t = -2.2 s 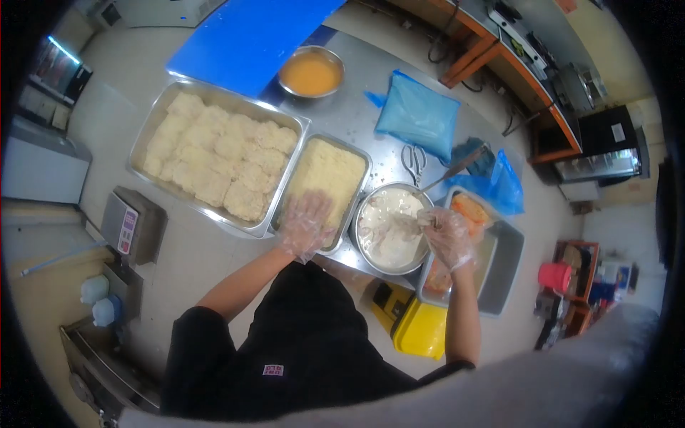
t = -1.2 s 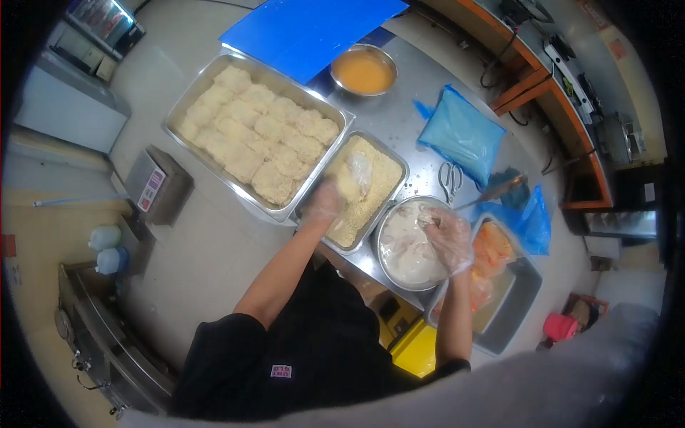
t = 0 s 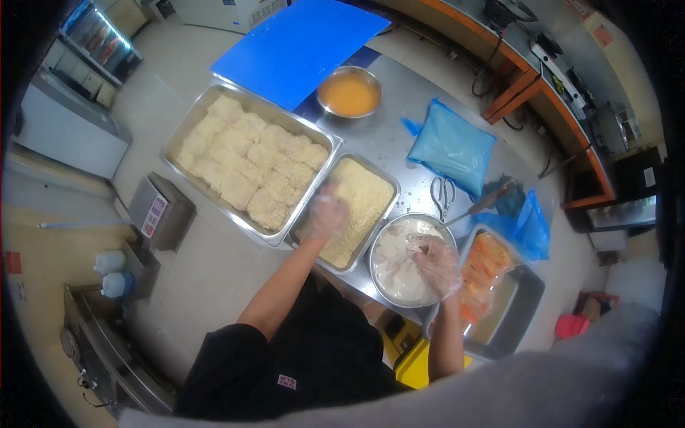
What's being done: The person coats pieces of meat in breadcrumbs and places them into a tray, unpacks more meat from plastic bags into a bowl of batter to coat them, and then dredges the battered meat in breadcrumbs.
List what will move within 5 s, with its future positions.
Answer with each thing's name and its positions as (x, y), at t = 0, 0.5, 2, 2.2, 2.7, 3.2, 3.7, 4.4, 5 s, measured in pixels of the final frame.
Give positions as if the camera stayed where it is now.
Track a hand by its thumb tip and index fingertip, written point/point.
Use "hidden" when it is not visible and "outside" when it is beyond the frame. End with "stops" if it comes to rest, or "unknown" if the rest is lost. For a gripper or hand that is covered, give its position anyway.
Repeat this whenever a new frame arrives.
small coated meat cutlet: (345, 195) (350, 196) (354, 204) (352, 205) (344, 206) (321, 207) (237, 156) (258, 164) (256, 169)
left hand: (346, 206)/(337, 181) (368, 217)/(366, 184) (372, 223)/(375, 201) (372, 219)/(372, 195) (356, 215)/(350, 202) (319, 205)/(314, 191) (242, 156)/(233, 153) (265, 171)/(261, 155) (349, 249)/(358, 228)
right hand: (417, 254)/(417, 240) (416, 258)/(417, 244) (425, 261)/(427, 247) (426, 260)/(427, 246) (421, 262)/(421, 248) (425, 260)/(428, 246) (432, 264)/(432, 247) (436, 269)/(437, 256) (411, 257)/(409, 251)

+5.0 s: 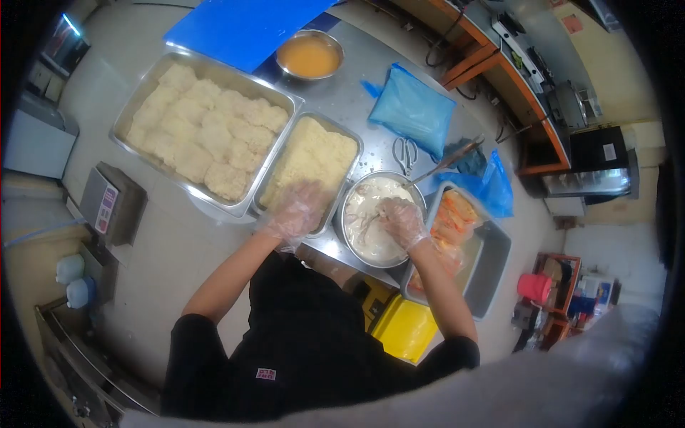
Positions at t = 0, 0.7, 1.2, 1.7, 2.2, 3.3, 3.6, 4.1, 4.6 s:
narrow coated meat cutlet: (379, 214) (388, 203) (384, 227) (392, 209) (385, 212) (397, 203) (361, 150) (313, 164) (313, 164)
left hand: (319, 212)/(326, 190) (306, 211)/(312, 193) (307, 208)/(314, 192) (316, 195)/(316, 172) (337, 190)/(338, 168) (309, 219)/(301, 181) (309, 213)/(282, 171) (306, 213)/(286, 173) (305, 200)/(291, 174)
right hand: (384, 215)/(381, 210) (401, 211)/(401, 199) (385, 237)/(387, 227) (400, 212)/(404, 207) (392, 229)/(394, 225) (415, 198)/(423, 196) (372, 148)/(384, 150) (370, 190)/(374, 179) (391, 211)/(394, 202)

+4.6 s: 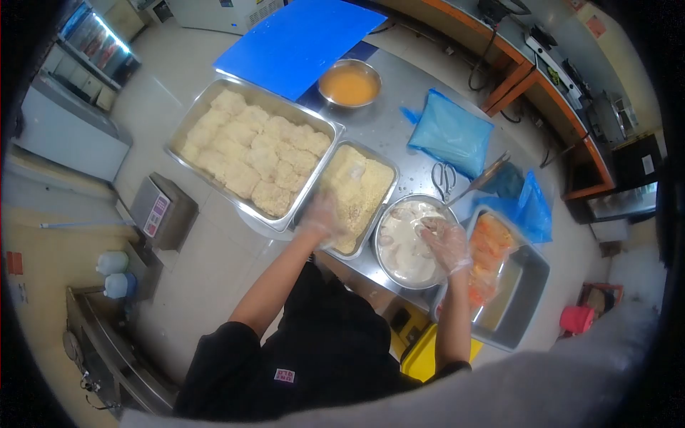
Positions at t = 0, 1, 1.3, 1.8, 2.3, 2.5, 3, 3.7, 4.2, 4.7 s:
narrow coated meat cutlet: (353, 184) (353, 184) (353, 186) (353, 190) (353, 193) (349, 190) (354, 174) (350, 190) (350, 187) (341, 196)
left hand: (343, 220)/(331, 195) (351, 181)/(345, 165) (343, 219)/(334, 189) (366, 223)/(358, 195) (365, 215)/(374, 183) (359, 209)/(372, 187) (362, 185)/(369, 172) (365, 193)/(363, 182) (369, 196)/(364, 168) (358, 197)/(337, 189)

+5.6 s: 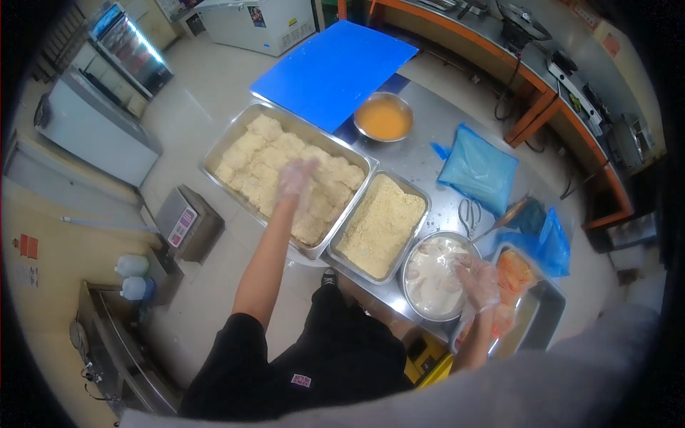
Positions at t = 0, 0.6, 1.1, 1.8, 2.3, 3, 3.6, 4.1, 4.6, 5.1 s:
wide coated meat cutlet: hidden hidden hidden (450, 269) (446, 267) (446, 266) (436, 280) stops
left hand: (316, 162)/(309, 165) (314, 164)/(302, 154) (373, 220)/(374, 194) (367, 242)/(367, 226) (368, 243)/(368, 227) (366, 243)/(368, 231) stops
right hand: (457, 266)/(460, 260) (462, 260)/(466, 255) (459, 288)/(461, 275) (454, 274)/(458, 271) (439, 268)/(449, 263) (447, 273)/(450, 266) (433, 286)/(436, 281) (425, 283)/(434, 272) (425, 281)/(432, 276) (441, 284)/(443, 271)

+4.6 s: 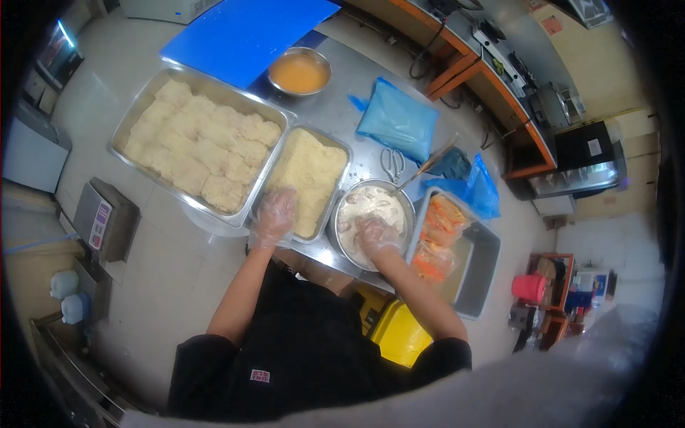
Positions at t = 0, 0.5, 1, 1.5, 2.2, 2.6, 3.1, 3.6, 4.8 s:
wide coated meat cutlet: (364, 226) (372, 224) (384, 227) (390, 233) (397, 219) (396, 219) (393, 222) (394, 225) (309, 178)
left hand: (291, 201)/(292, 192) (291, 201)/(292, 192) (321, 176)/(315, 151) (327, 168)/(329, 147) (310, 155)/(325, 148) (311, 208)/(318, 185) (297, 226)/(298, 199) (296, 220)/(296, 193) (304, 193)/(291, 175)
right hand: (359, 232)/(364, 227) (379, 231)/(378, 219) (389, 228)/(393, 217) (395, 231)/(400, 229) (402, 220)/(408, 215) (402, 219)/(405, 217) (400, 225)/(404, 221) (397, 221)/(405, 219) (383, 222)/(386, 210)

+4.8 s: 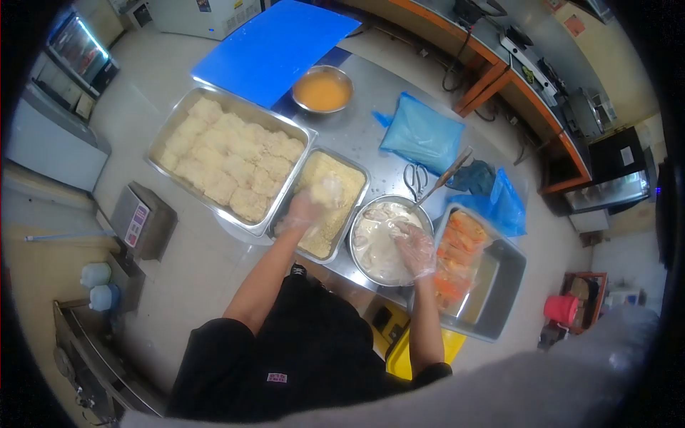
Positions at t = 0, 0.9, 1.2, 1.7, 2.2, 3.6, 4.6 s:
wide coated meat cutlet: (330, 193) (323, 191) (328, 189) (323, 199) (323, 204) (317, 207) (247, 135)
left hand: (325, 207)/(313, 190) (336, 200)/(324, 179) (355, 197)/(343, 171) (321, 194)/(336, 182) (338, 191)/(339, 174) (324, 205)/(314, 197) (255, 125)/(250, 118)
right hand: (396, 238)/(401, 226) (392, 241)/(395, 227) (392, 241)/(396, 227) (399, 252)/(404, 237) (404, 253)/(406, 239) (401, 251)/(403, 238) (399, 236)/(404, 223)

